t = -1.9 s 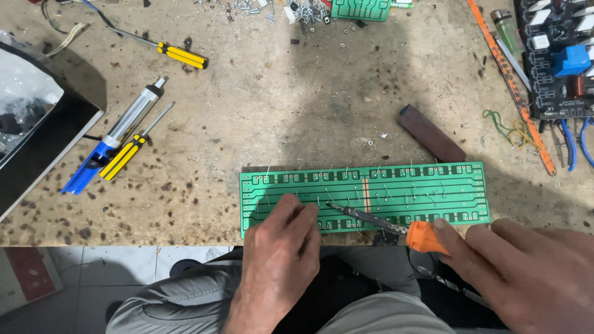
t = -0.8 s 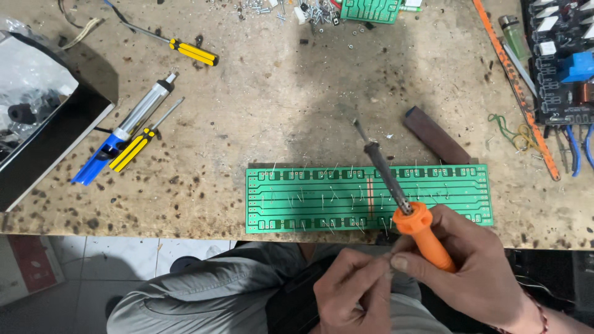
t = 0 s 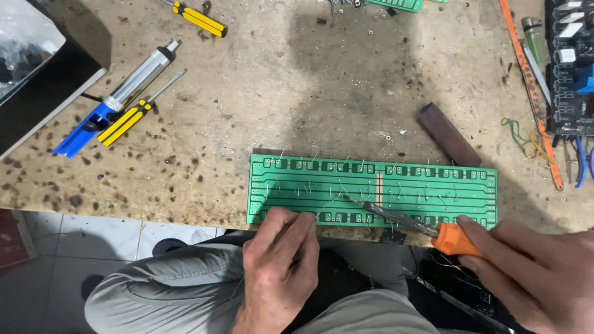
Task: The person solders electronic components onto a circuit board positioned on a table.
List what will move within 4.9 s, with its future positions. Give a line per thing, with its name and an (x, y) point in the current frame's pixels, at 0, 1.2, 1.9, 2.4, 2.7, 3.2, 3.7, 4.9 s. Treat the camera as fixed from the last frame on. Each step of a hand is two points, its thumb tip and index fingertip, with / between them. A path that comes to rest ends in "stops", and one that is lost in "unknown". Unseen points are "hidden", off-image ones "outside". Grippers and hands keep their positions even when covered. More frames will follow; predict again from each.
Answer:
orange-handled soldering iron: (445, 238) (429, 234) (432, 227) (447, 212) (436, 215) (432, 216) (431, 217) (446, 214)
thin silver solder wire: (317, 212) (316, 213) (315, 213) (306, 228) (306, 226) (308, 223) (310, 221) (297, 230)
left hand: (306, 223)/(314, 220) (306, 221)/(314, 220) (304, 222)/(312, 222) (298, 235)/(301, 232) (299, 233)/(302, 231) (301, 230)/(304, 227) (301, 228)/(307, 223) (288, 237)/(293, 238)
right hand: (471, 258)/(466, 217) (469, 282)/(449, 208) (488, 257)/(450, 202) (476, 228)/(465, 191) (461, 232)/(449, 199) (458, 230)/(445, 198) (460, 222)/(445, 198) (468, 235)/(463, 193)

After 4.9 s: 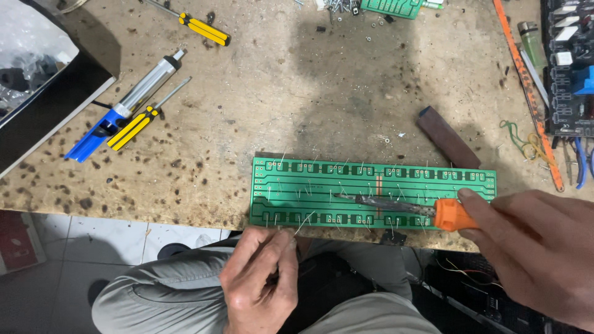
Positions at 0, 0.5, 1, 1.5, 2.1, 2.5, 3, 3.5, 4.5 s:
orange-handled soldering iron: (445, 214) (431, 219) (431, 221) (435, 219) (408, 189) (406, 187) (405, 177) (406, 171) (402, 171)
thin silver solder wire: (298, 230) (311, 223) (313, 222) (299, 222) (292, 192) (293, 190) (293, 186) stops
left hand: (290, 237)/(294, 238) (304, 231)/(307, 225) (305, 230)/(309, 226) (290, 230)/(294, 225) (281, 205)/(291, 199) (284, 202)/(290, 190) (282, 198)/(291, 192) (283, 198)/(294, 191) (285, 195)/(294, 186)
right hand: (467, 235)/(461, 193) (450, 230)/(446, 203) (449, 231)/(446, 204) (460, 233)/(451, 196) (429, 208)/(423, 173) (423, 205)/(419, 171) (435, 197)/(417, 157) (437, 187)/(415, 148) (439, 189)/(413, 149)

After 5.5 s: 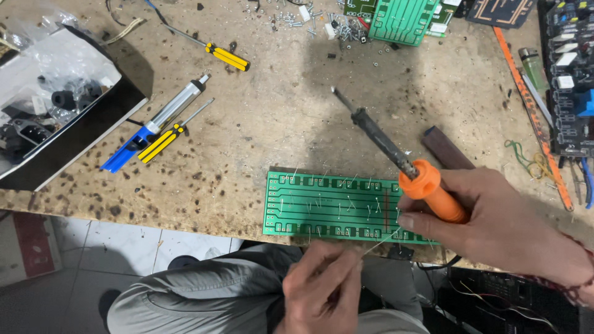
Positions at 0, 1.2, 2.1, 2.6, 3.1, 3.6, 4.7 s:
orange-handled soldering iron: (418, 178) (415, 226) (412, 229) stops
thin silver solder wire: (375, 246) (288, 238) (288, 234) (290, 229) (291, 226) (290, 225) (296, 222)
left hand: (356, 256)/(357, 253) (279, 246)/(284, 244) (279, 240)/(286, 239) (278, 238)/(289, 236) (281, 235)/(290, 231) (280, 232)/(289, 234) (285, 230)/(295, 233)
right hand: (402, 219)/(412, 216) (440, 241)/(427, 208) (432, 240)/(428, 213) (430, 248)/(427, 216) stops

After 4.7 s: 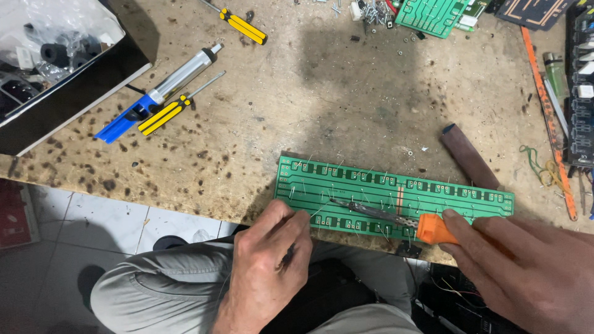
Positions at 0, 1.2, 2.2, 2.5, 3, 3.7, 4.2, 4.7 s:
orange-handled soldering iron: (427, 228) (440, 212) (429, 207) (429, 208) (434, 201) (429, 201) stops
thin silver solder wire: (313, 214) (307, 197) (313, 192) (313, 191) (310, 181) (316, 177) (321, 177) (324, 174)
left hand: (300, 223)/(312, 226) (298, 203)/(305, 200) (300, 204)/(313, 196) (299, 204)/(313, 197) (297, 192)/(309, 187) (304, 193)/(316, 185) (306, 190)/(318, 185) (310, 192)/(321, 184)
right hand: (450, 251)/(449, 216) (463, 241)/(463, 203) (448, 221)/(451, 197) (447, 221)/(449, 199) (453, 225)/(455, 190) (447, 221)/(451, 191) stops

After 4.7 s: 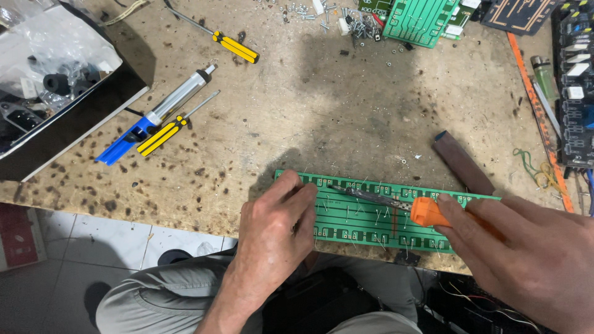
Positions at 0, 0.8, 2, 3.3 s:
thin silver solder wire: (317, 186) (299, 187) (297, 188) (253, 201)
left hand: (305, 205)/(315, 196) (279, 198)/(296, 189) (293, 193)/(296, 183) (238, 212)/(244, 196)
right hand: (444, 226)/(444, 200) (444, 222)/(445, 205) (431, 222)/(434, 199) (442, 227)/(433, 205)

